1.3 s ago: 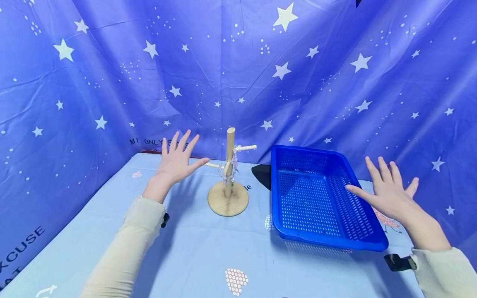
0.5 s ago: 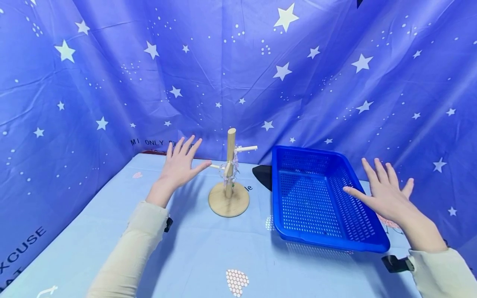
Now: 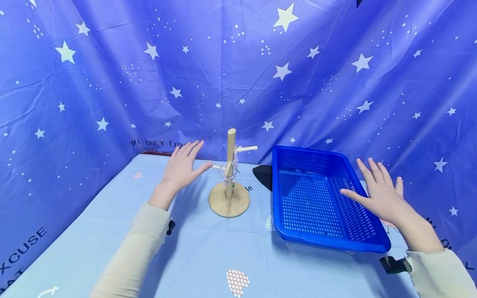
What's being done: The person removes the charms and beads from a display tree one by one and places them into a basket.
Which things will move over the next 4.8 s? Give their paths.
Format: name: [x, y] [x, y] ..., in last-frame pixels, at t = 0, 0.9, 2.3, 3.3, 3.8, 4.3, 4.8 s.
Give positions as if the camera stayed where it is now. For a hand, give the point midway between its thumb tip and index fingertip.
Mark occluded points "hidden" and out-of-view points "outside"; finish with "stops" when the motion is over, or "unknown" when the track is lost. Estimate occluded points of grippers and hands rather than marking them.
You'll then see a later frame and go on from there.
left hand: [211, 153] [218, 160] [216, 166] stops
right hand: [356, 174] [348, 177] [329, 181] [294, 178] [275, 175] [264, 171] [255, 168]

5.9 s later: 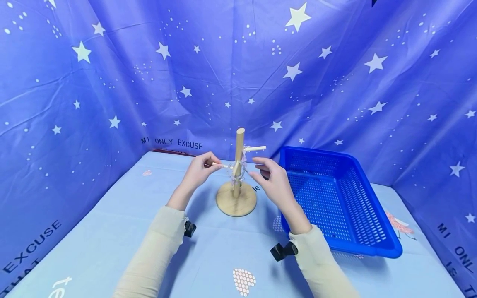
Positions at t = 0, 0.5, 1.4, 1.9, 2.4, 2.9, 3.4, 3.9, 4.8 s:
pale pink bead bracelet: [244, 159] [244, 159] [244, 158] [246, 158] [252, 158] [258, 156] [266, 153] [278, 163] [295, 164]
right hand: [254, 166] [250, 166] [248, 167] [252, 165] [261, 161] [269, 158] [279, 155] [287, 156] [303, 155]

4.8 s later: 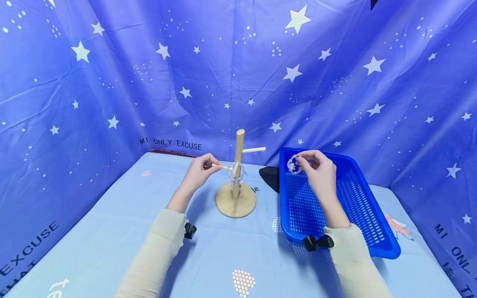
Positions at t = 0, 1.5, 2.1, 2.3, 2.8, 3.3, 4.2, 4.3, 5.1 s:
pale pink bead bracelet: [294, 165] [302, 159] [301, 165] [300, 169] [296, 179] [297, 182] [299, 182] [299, 182] [302, 185]
right hand: [303, 156] [308, 150] [307, 158] [305, 163] [299, 173] [301, 177] [306, 175] stops

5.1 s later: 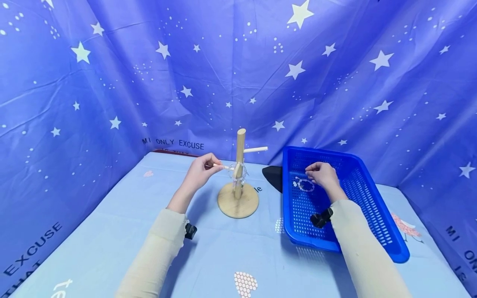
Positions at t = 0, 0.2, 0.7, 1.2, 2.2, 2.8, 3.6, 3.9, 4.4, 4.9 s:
right hand: [311, 171] [308, 169] [299, 161] [286, 160] [268, 163] [257, 169] [246, 172] [247, 173] [244, 173] [243, 174]

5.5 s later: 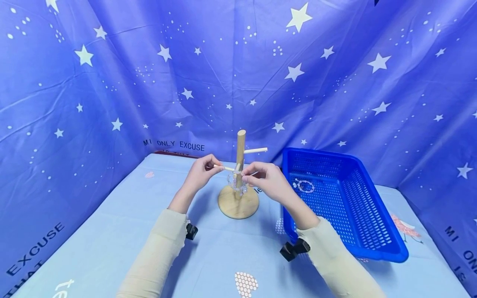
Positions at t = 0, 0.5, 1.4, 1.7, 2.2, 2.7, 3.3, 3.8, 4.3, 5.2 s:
clear bead bracelet: [238, 181] [241, 181] [252, 186] [261, 183] [276, 180] [291, 175] [308, 174] [314, 180] [314, 196] [310, 202]
right hand: [245, 177] [250, 178] [261, 178] [270, 176] [284, 172] [301, 168] [320, 168] [323, 173] [322, 190] [324, 195]

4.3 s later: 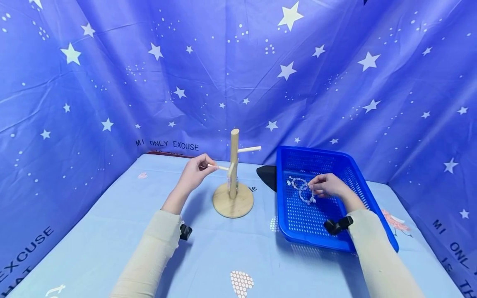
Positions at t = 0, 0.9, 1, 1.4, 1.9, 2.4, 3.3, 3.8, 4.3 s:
right hand: [315, 187] [318, 193] [317, 192] [316, 187] [314, 181] [312, 177] [305, 174] [299, 172] [293, 173]

